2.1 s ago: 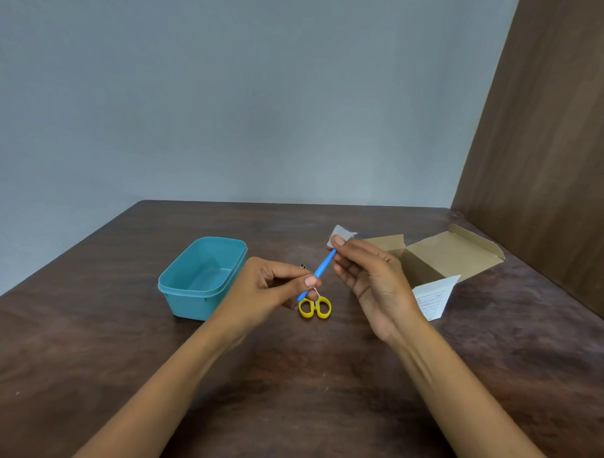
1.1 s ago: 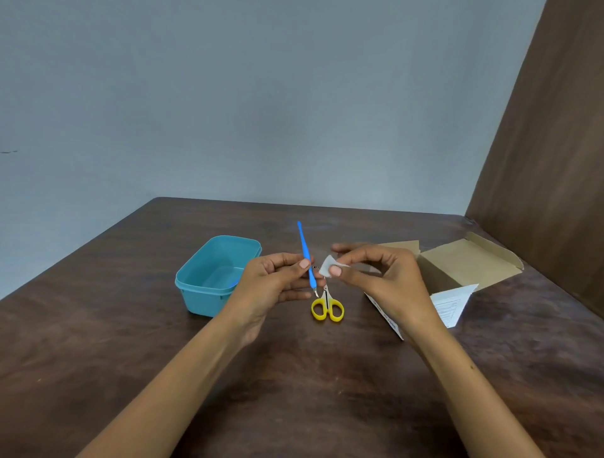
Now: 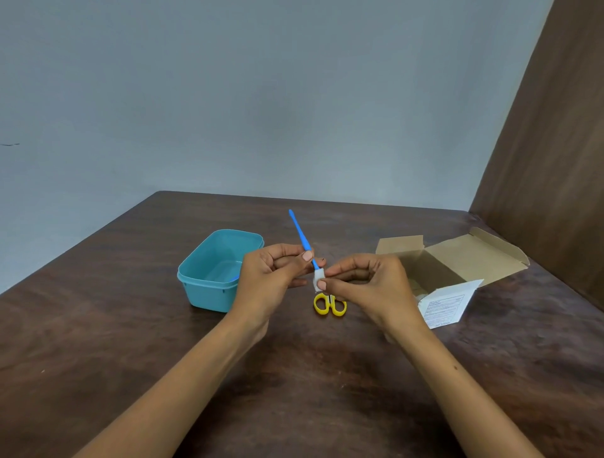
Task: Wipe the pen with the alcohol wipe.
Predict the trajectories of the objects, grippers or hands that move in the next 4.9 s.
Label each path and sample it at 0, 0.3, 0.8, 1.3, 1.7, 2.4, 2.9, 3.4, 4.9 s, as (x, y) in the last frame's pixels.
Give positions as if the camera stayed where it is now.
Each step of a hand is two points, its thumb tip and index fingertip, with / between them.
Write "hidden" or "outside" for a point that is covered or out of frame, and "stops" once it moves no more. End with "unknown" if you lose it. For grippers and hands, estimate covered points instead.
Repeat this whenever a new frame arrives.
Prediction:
right hand: (318, 284)/(326, 273) (319, 279)/(326, 272) (321, 277)/(327, 271) (322, 276)/(327, 269) (323, 274)/(328, 268) (322, 272)/(328, 265) (322, 276)/(330, 269) (327, 273)/(330, 266) (322, 275)/(330, 266)

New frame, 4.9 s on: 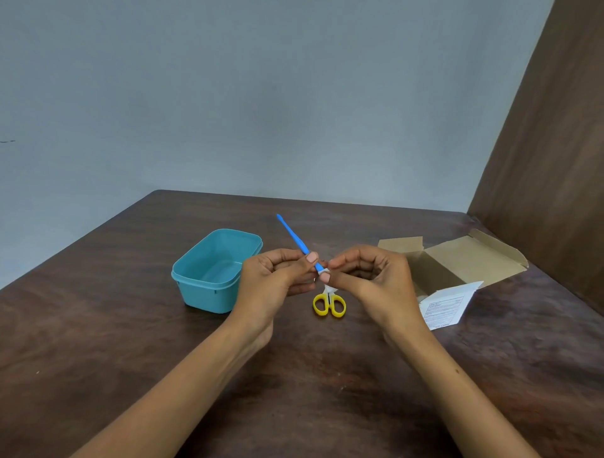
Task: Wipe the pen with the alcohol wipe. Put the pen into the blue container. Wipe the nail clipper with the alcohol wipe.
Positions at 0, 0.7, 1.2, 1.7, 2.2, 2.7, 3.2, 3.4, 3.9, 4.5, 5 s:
blue pen: (301, 245) (298, 243) (253, 233) (223, 258) (229, 263) (235, 270) (241, 276) stops
white alcohol wipe: (327, 280) (329, 279) (313, 288) (309, 290) (334, 265) (336, 270) (333, 282) (333, 285) (337, 287) (342, 284) (343, 284)
yellow-handled scissors: (329, 298) (329, 298) (329, 298) (329, 298) (329, 298) (329, 298) (334, 302) (334, 306) (338, 312) stops
left hand: (315, 255)/(317, 255) (311, 248)/(312, 249) (268, 241)/(260, 243) (231, 268)/(221, 264) (287, 246)/(280, 256) (292, 271)/(293, 274) (339, 312)/(338, 301) (340, 323)/(334, 317) (325, 296)/(320, 301) (326, 271)/(315, 260) (310, 277)/(306, 282)
right hand: (322, 276)/(330, 267) (325, 277)/(334, 271) (311, 291)/(318, 291) (308, 292)/(312, 292) (334, 265)/(330, 255) (336, 266)/(334, 263) (338, 274)/(339, 275) (336, 274)/(339, 276) (334, 274)/(341, 276) (340, 271)/(344, 272) (342, 271)/(347, 269)

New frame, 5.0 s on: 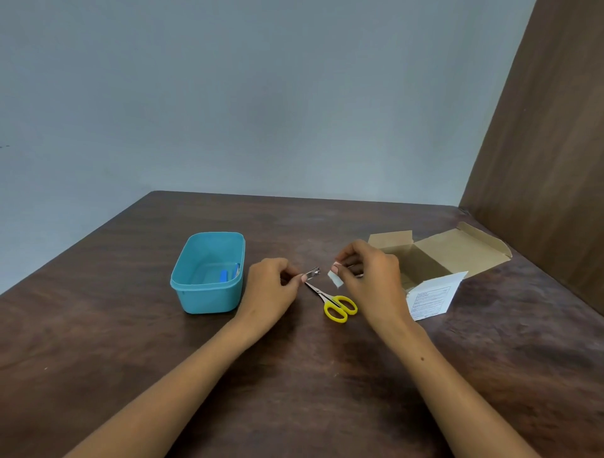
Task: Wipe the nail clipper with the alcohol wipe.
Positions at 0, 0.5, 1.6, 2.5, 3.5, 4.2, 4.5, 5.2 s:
white alcohol wipe: (335, 278) (323, 268) (312, 275) (317, 271) (310, 276) (328, 252) (323, 255) (317, 268)
metal nail clipper: (311, 274) (313, 272) (306, 272) (316, 279) (311, 287) (315, 268) (317, 270) (317, 279)
left hand: (304, 272)/(301, 277) (309, 277)/(313, 271) (306, 262)/(309, 265) (308, 258)/(309, 266) (308, 261)/(305, 268) (312, 258)/(317, 260) (312, 262)/(321, 259) (315, 272)/(320, 270)
right hand: (334, 265)/(339, 263) (328, 262)/(320, 256) (310, 269)/(314, 267) (315, 264)/(311, 274) (306, 282)/(307, 280) (326, 257)/(326, 250) (323, 262)/(327, 252) (320, 265)/(317, 263)

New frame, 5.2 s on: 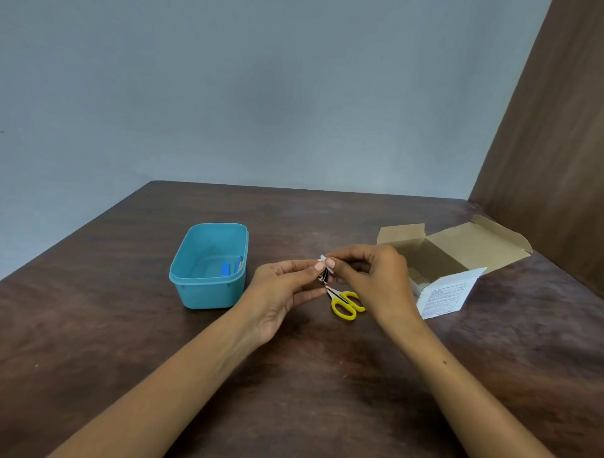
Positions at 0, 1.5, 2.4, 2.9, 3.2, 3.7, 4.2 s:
white alcohol wipe: (325, 262) (321, 252) (325, 254) (325, 250) (315, 264) (328, 246) (332, 268)
metal nail clipper: (325, 273) (318, 265) (321, 270) (322, 261) (316, 249) (327, 264) (319, 255)
left hand: (323, 266)/(328, 264) (318, 259)/(325, 253) (319, 264)/(327, 257) (317, 261)/(325, 251) (311, 256)/(317, 246) (323, 265)/(330, 255) (317, 259)/(325, 253)

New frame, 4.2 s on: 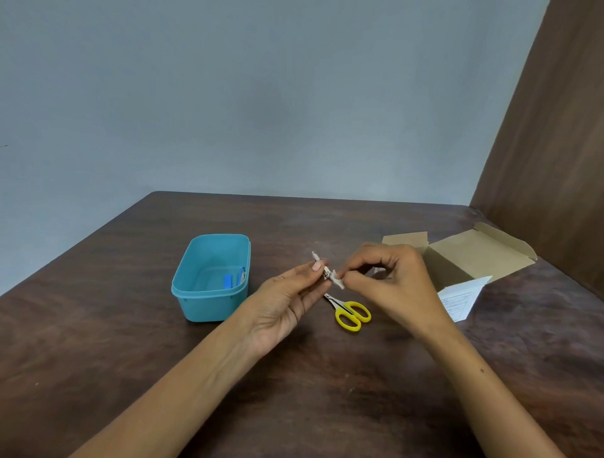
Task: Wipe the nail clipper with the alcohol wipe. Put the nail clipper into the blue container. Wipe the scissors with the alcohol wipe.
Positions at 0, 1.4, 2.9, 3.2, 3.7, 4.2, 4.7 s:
white alcohol wipe: (336, 280) (330, 267) (319, 271) (341, 262) (345, 278) (342, 263) (348, 261)
metal nail clipper: (323, 266) (319, 270) hidden hidden hidden (243, 277) (243, 277)
yellow-handled scissors: (344, 309) (344, 309) (344, 309) (344, 309) (344, 312) (336, 284) (329, 260)
left hand: (321, 270)/(329, 264) (320, 266)/(328, 269) (239, 261)/(223, 263) (307, 257)/(312, 253) (328, 295)/(343, 290) (319, 291)/(318, 289) (326, 277)/(326, 274)
right hand: (341, 273)/(336, 276) (329, 278)/(332, 269) (324, 275)/(328, 275) (344, 262)/(346, 256) (347, 269)/(346, 268) (350, 261)/(345, 257) (361, 253)/(355, 240)

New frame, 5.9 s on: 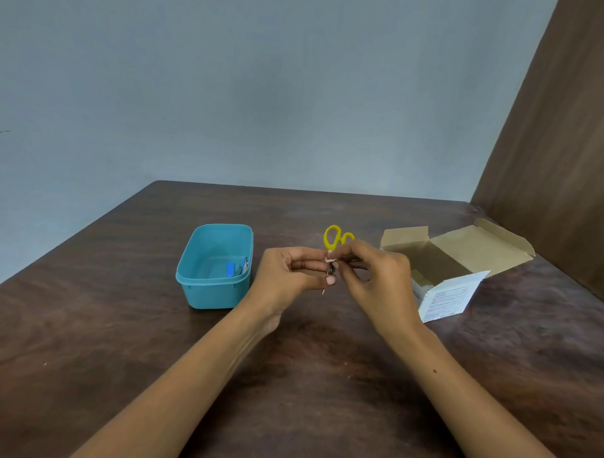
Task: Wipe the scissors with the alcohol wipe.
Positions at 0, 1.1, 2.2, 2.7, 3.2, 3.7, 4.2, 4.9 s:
white alcohol wipe: (330, 260) (323, 258) (339, 251) (328, 260) (325, 283) (317, 290) (320, 281) (324, 267)
yellow-handled scissors: (333, 253) (326, 248) (341, 248) (333, 249) (329, 259) (316, 245) (313, 244) (322, 238)
left hand: (333, 286)/(333, 259) (329, 278)/(328, 250) (339, 280)/(339, 254) (330, 275)/(333, 249) (327, 268)/(332, 267) (321, 255)/(318, 251) (319, 253)/(319, 249) (324, 248)/(331, 249)
right hand: (339, 262)/(333, 256) (339, 264)/(328, 260) (349, 255)/(345, 250) (335, 264)/(331, 263) (331, 285)/(324, 284) (326, 290)/(319, 291) (333, 277)/(327, 273) (330, 266)/(331, 254)

